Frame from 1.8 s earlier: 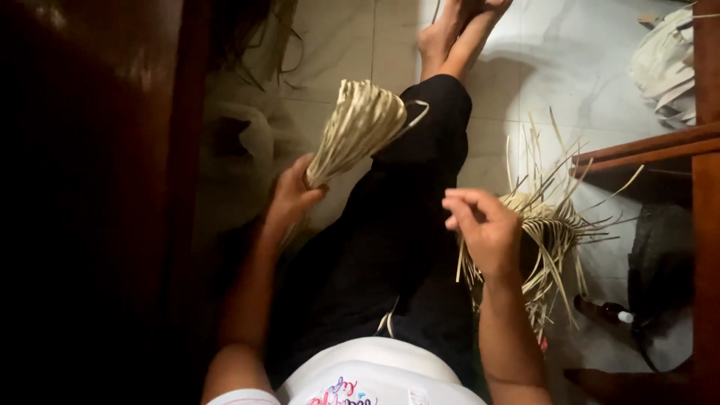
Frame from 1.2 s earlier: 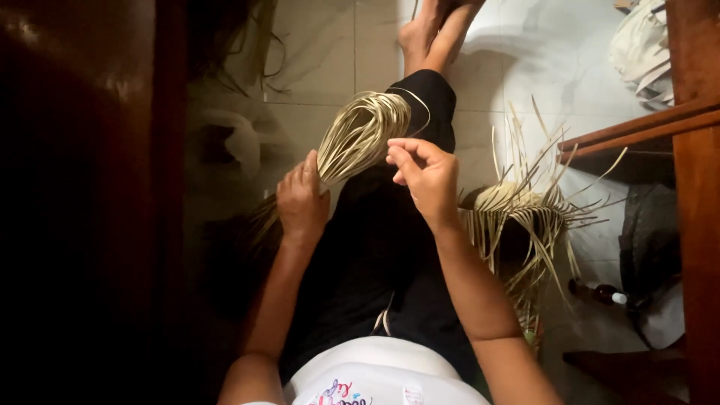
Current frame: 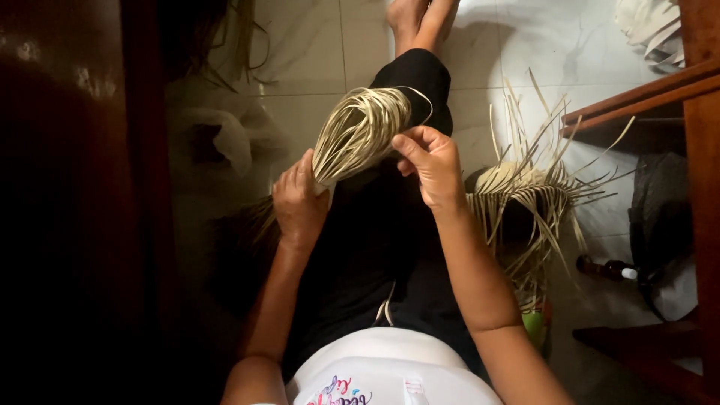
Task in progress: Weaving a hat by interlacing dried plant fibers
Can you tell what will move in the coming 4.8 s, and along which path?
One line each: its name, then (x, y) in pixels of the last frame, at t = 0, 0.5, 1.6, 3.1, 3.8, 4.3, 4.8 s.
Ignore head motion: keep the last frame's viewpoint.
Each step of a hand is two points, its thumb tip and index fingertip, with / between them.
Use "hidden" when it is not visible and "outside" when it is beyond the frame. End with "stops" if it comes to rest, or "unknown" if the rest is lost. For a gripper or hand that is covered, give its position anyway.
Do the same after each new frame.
folded bundle of dried fibers: (343, 149) (346, 148) (355, 154) (357, 157) (296, 173) stops
long thin fiber strands: hidden hidden hidden (419, 170) (469, 200) (450, 198) (438, 185)
left hand: (323, 190)/(311, 150) (326, 187)/(314, 150) (335, 188)/(322, 156) (333, 196)/(326, 155) (437, 195)/(442, 199) (477, 252)/(467, 247) (346, 152)/(335, 173)
right hand: (396, 137)/(402, 141) (412, 130)/(417, 129) (396, 150)/(400, 146) (490, 137)/(486, 151) (518, 227)/(509, 214) (492, 246)/(494, 252) (596, 291)/(598, 292)

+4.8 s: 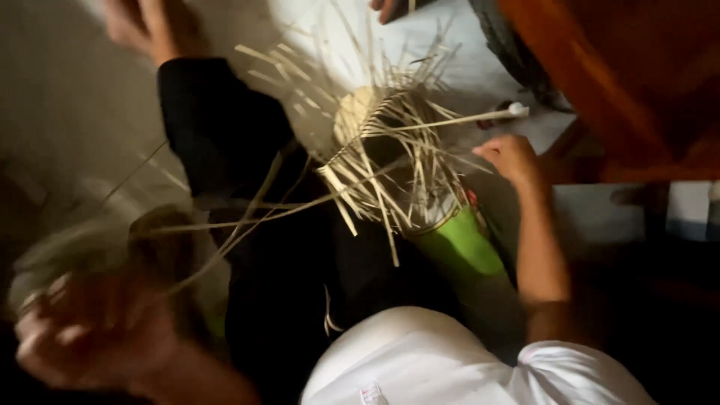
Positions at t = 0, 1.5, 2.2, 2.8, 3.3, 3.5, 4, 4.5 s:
long thin fiber strands: (231, 231) (247, 156) (205, 149) (248, 192) (259, 207) (276, 203) (252, 156) (211, 235)
flat wooden scraper stick: hidden hidden hidden (331, 203) (294, 205) (316, 231) (415, 196) (558, 217)
left hand: (60, 324)/(74, 350) (164, 235)/(176, 222) (129, 219)/(148, 190) (238, 226)/(248, 213) (248, 237)/(251, 228) (257, 225)/(259, 223) (135, 172)/(144, 163) outside
right hand: (484, 155)/(487, 153) (444, 237)/(449, 239) (426, 244)/(433, 210) (333, 212)/(326, 192) (272, 200)/(282, 210) (308, 177)/(309, 207) (442, 147)/(422, 182) (631, 152)/(624, 172)

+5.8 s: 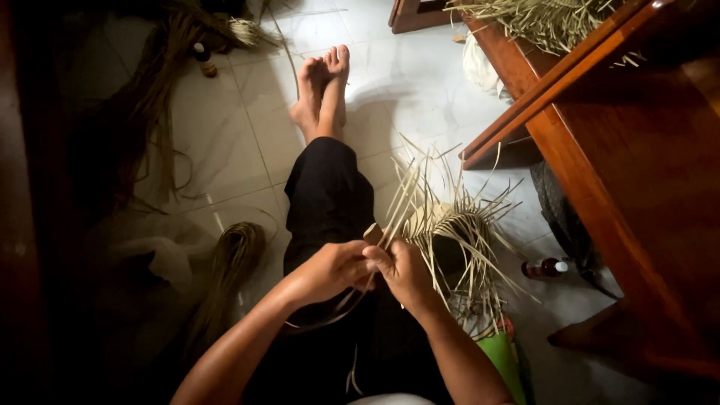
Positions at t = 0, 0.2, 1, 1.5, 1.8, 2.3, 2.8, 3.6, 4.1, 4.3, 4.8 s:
long thin fiber strands: (374, 256) (374, 257) (369, 245) (373, 252) (381, 257) (391, 233) (337, 207) (373, 248) (370, 254) (371, 255) (374, 263)
flat wooden scraper stick: (380, 247) (378, 244) (383, 242) (387, 249) (397, 264) (494, 263) (592, 262) (373, 249) (371, 252) (374, 255) (406, 277)
left hand: (372, 267)/(370, 270) (375, 261)/(378, 271) (366, 254)/(373, 251) (366, 266)/(374, 268) (371, 266)/(379, 271) (298, 224)/(311, 223) (215, 191)/(225, 184) (368, 269)/(370, 256) (366, 266)/(367, 282) (362, 271)/(365, 272) (356, 262)/(355, 273)
right hand: (362, 249)/(377, 257) (363, 252)/(374, 249) (378, 251)/(375, 240) (376, 247)/(378, 249) (390, 247)/(393, 277) (509, 249)/(486, 267) (592, 268)/(588, 268) (370, 252)/(374, 265) (365, 258)/(373, 272) (365, 258)/(373, 271) (400, 258)/(407, 285)

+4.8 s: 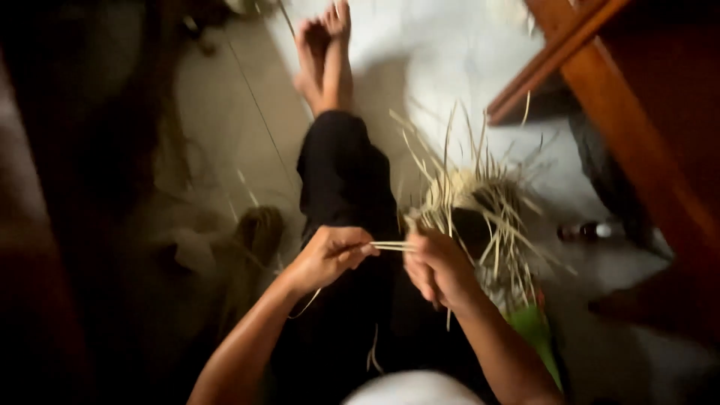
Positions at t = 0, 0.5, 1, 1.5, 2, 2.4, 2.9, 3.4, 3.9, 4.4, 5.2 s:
long thin fiber strands: (387, 245) (398, 206) (358, 198) (377, 225) (373, 240) (392, 234) (379, 194) (339, 158) (382, 229) (381, 230) (314, 138)
flat wooden scraper stick: (422, 259) (602, 247) (393, 252) (391, 244) (388, 251) (436, 263) (653, 215) (405, 247) (385, 230) (425, 249) (606, 219)
left hand: (367, 245)/(367, 256) (227, 195)/(233, 193) (330, 218)/(331, 218) (369, 248)/(374, 232) (370, 248)/(373, 252) (357, 242)/(361, 240) (222, 201)/(227, 208) (313, 199)/(309, 196) (372, 245)/(368, 239) (349, 230)/(353, 226) (212, 192)/(213, 190)
right hand: (414, 239)/(423, 267) (624, 235)/(612, 254) (380, 251)/(377, 246) (379, 223)/(375, 241) (377, 236)/(372, 253) (428, 227)/(429, 250) (651, 226)/(630, 240) (395, 234)/(392, 238) (372, 236)/(375, 238) (415, 232)/(416, 252) (606, 225)/(595, 224)

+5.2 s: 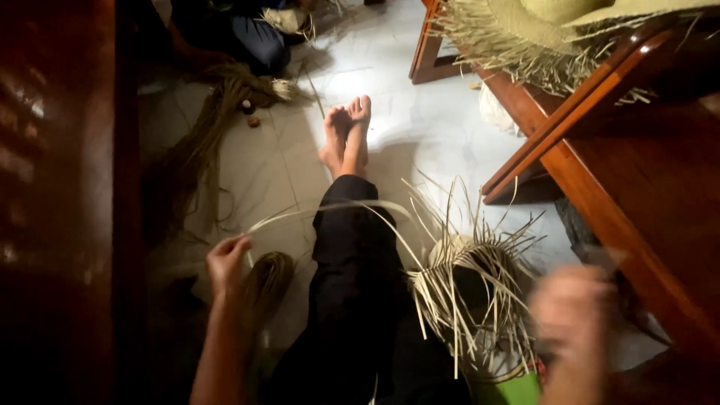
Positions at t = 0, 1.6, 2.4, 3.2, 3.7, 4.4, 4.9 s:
long thin fiber strands: (338, 206) (389, 267) (366, 276) (400, 259) (432, 259) (385, 276) (390, 288)
flat wooden scraper stick: (585, 287) (489, 301) (389, 283) (412, 280) (532, 252) (405, 297) (394, 287)
left hand: (247, 244)/(248, 242) (300, 260)/(303, 251) (350, 273)/(352, 276) (384, 287)/(385, 284) (367, 288)/(364, 287) (370, 291)/(371, 287) (381, 298)/(375, 293)
right hand: (585, 292)/(576, 292) (479, 287)/(480, 306) (398, 291)/(385, 269) (391, 281)/(381, 277) (529, 231)/(517, 223) (408, 305)/(403, 284) (387, 298)/(387, 292)

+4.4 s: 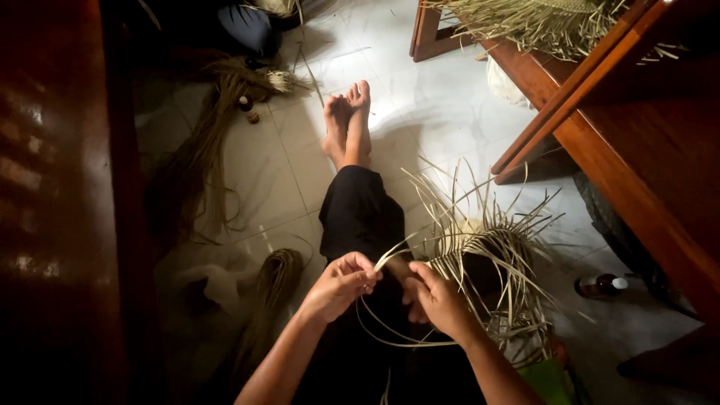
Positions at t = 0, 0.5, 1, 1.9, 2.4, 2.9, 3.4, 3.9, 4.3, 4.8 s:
long thin fiber strands: (385, 260) (391, 272) (389, 273) (392, 264) (388, 245) (350, 235) (384, 251) (383, 260) (384, 262) (393, 260)
flat wooden scraper stick: (407, 279) (395, 271) (398, 268) (419, 279) (481, 273) (435, 274) (401, 275) (397, 269) (393, 266) (430, 277)
left hand: (370, 276)/(370, 272) (382, 282)/(375, 278) (386, 281)/(385, 279) (378, 264)/(375, 260) (301, 235)/(304, 233) (241, 246)/(241, 252) (374, 260)/(377, 255) (384, 272)/(386, 260) (382, 272)/(383, 270) (371, 263)/(369, 264)
right hand: (410, 287)/(406, 266) (387, 282)/(388, 275) (392, 272)/(396, 284) (410, 261)/(413, 298) (472, 268)/(480, 251) (707, 333)/outside (389, 263)/(385, 266) (389, 257)/(390, 282) (387, 258)/(387, 279) (425, 259)/(423, 281)

